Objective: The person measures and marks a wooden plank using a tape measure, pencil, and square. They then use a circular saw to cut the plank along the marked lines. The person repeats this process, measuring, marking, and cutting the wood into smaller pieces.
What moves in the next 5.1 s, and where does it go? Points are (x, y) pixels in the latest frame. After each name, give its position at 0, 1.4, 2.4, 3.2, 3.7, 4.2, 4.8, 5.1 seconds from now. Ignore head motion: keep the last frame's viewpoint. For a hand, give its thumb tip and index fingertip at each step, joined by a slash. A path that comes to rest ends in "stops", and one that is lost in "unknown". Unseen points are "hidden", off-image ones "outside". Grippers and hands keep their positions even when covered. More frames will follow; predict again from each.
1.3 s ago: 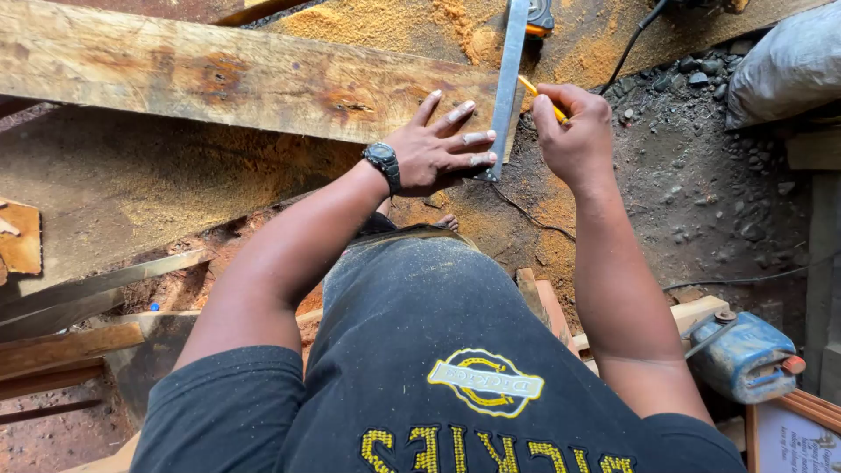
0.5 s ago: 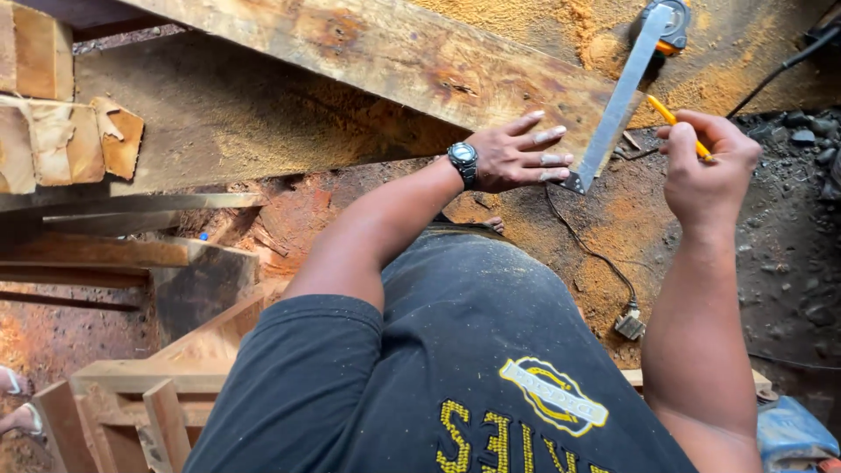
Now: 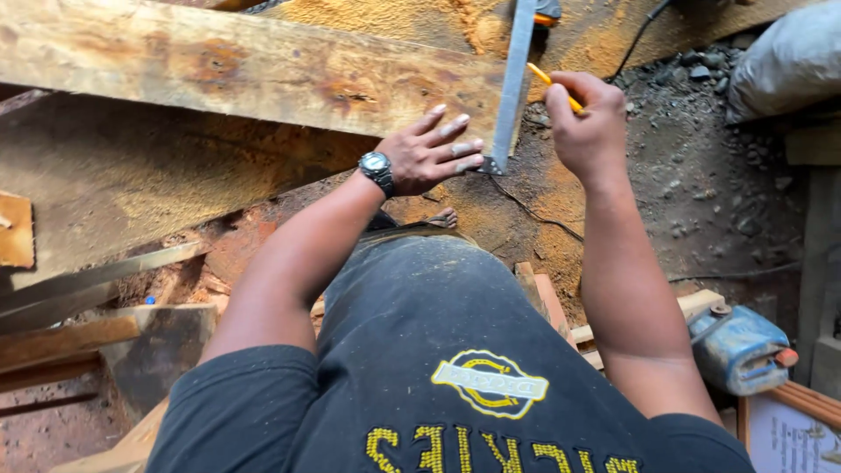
steel try square with black handle: (510, 89) (514, 98) (492, 154) (497, 153) stops
yellow pencil: (555, 87) (559, 236) (521, 209) (517, 208) (519, 203) (522, 206) (534, 211) (526, 204)
left hand: (450, 160)/(483, 158) (463, 163)/(484, 151) (472, 148)/(469, 143) (478, 149)/(480, 143) stops
right hand: (552, 89)/(540, 86) (548, 240)/(533, 230) (513, 223)/(513, 217) (505, 213)/(501, 213) (510, 210)/(506, 211) (511, 211)/(507, 214) (519, 215)/(515, 216) (513, 214)/(509, 212)

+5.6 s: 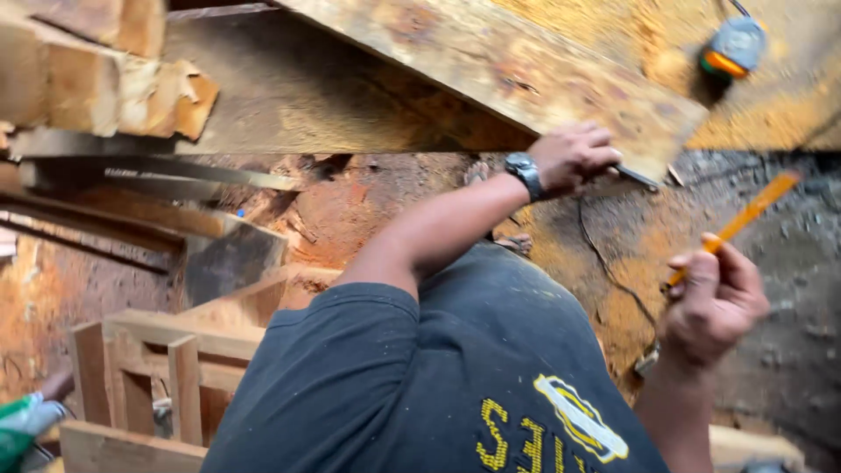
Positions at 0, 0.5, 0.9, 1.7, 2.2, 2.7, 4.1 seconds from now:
steel try square with black handle: (636, 177) (634, 35) outside outside outside outside outside
yellow pencil: (733, 227) (667, 125) (698, 9) (743, 42) (724, 53) stops
black and orange tape measure: (733, 47) (733, 47) (733, 47) (733, 47) (733, 47) (751, 24) outside
left hand: (615, 172)/(616, 163) outside/(585, 11) outside (587, 148)/(618, 62) (587, 157)/(628, 59) (590, 153)/(624, 63) (585, 157)/(621, 68)
right hand: (706, 251)/(708, 240) (627, 120)/(667, 79) outside outside (826, 11)/outside (733, 42)/outside outside

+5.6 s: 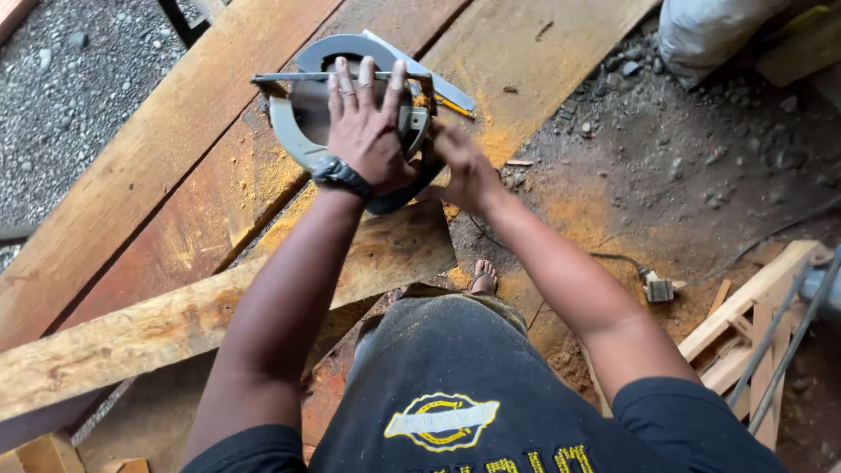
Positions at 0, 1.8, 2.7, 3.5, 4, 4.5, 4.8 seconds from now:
green and grey circular saw: (352, 118) hidden (439, 336) (453, 330) (454, 325) stops
left hand: (418, 173)/(398, 61) (353, 314)/(330, 228) (350, 313)/(334, 234) stops

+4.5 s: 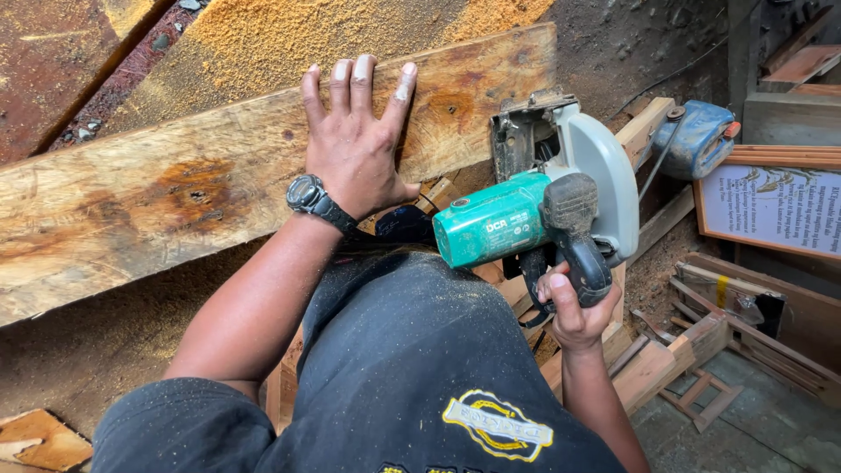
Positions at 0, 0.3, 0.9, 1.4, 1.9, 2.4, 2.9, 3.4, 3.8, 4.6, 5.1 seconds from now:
green and grey circular saw: (547, 198) (547, 196) (549, 197) (548, 188) (547, 180) (547, 171) (546, 162) (544, 150) (544, 145) (539, 131) (541, 122)
left hand: (416, 194)/(410, 68) (415, 197)/(409, 68) (418, 201)/(409, 68) (421, 128)/(382, 56) (409, 128)/(383, 56) (408, 124)/(383, 56) (407, 123)/(382, 58) (419, 107)/(385, 55) (423, 104)/(383, 55) (428, 107)/(382, 54) (431, 108)/(382, 54)
right hand: (558, 279)/(589, 275) (558, 275)/(574, 268) (560, 277)/(559, 273) (558, 268)/(555, 267) (559, 260)/(557, 260) (559, 254)/(558, 252) (558, 245)/(558, 244) (556, 235)/(557, 239) (556, 229)/(558, 231) (556, 219)/(557, 213) (557, 210)/(557, 206)

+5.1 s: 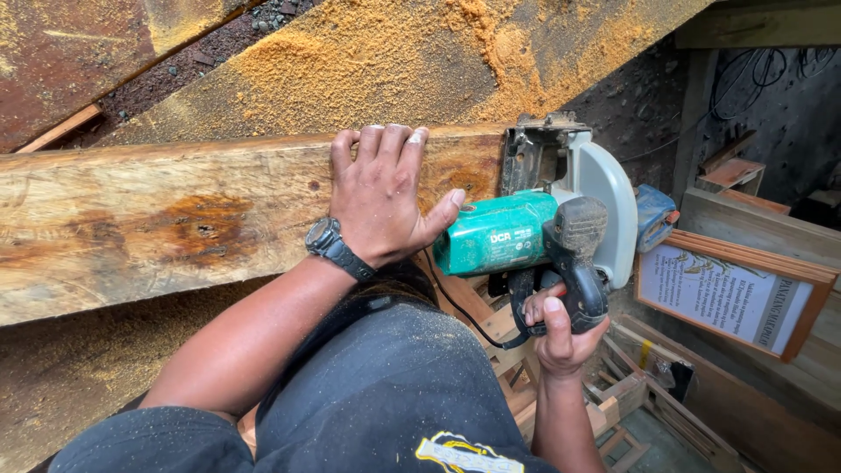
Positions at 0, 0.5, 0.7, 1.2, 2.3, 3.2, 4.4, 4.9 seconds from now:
long wooden plank: (286, 206) (286, 206) (286, 206) (286, 206) (286, 206) (286, 206) (264, 198) (240, 203)
green and grey circular saw: (548, 217) (549, 209) (551, 204) (554, 190) (646, 187) outside outside outside
left hand: (464, 197)/(424, 134) (466, 198)/(424, 134) (465, 197)/(423, 134) (464, 197)/(422, 136) (473, 225)/(417, 101) (520, 168)/(465, 124) (481, 196)/(422, 186) (464, 222)/(411, 199)
right hand: (551, 300)/(550, 294) (553, 292)/(552, 287) (555, 287)/(554, 283) (555, 276)/(555, 265) (634, 286)/(646, 258) outside outside (725, 63)/(739, 33)

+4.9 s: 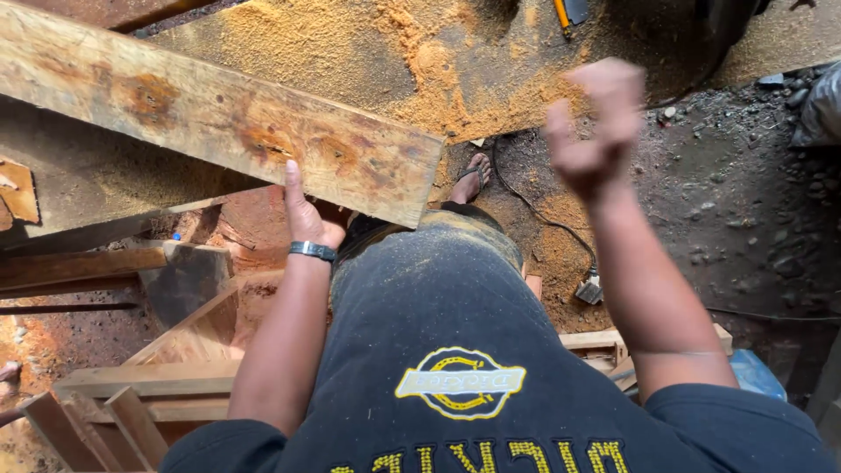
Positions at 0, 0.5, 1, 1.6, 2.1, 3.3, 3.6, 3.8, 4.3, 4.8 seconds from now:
long wooden plank: (221, 117) (203, 112) (174, 63) (182, 53) (190, 58) stops
yellow pencil: (561, 16) (561, 16) (561, 16) (561, 16) (561, 16) (561, 16) (561, 16) (561, 16) outside (273, 103)
black and orange tape measure: hidden hidden hidden hidden hidden outside (296, 168) (253, 162) (186, 172) (205, 113)
left hand: (290, 164)/(311, 154) (296, 166)/(304, 173) (308, 118)/(292, 117) (325, 106)/(300, 108) (323, 102)/(284, 117) (280, 171)/(264, 134) (231, 153)/(263, 101) (206, 127)/(252, 130) (138, 151)/(172, 159) (173, 136)/(157, 61)
right hand: (561, 103)/(570, 73) (424, 176)/(408, 144) (440, 188)/(432, 89) (503, 158)/(494, 137) (486, 148)/(449, 163) outside (250, 175)/(246, 146) (277, 69)/(297, 92) outside (235, 121)/(240, 107)

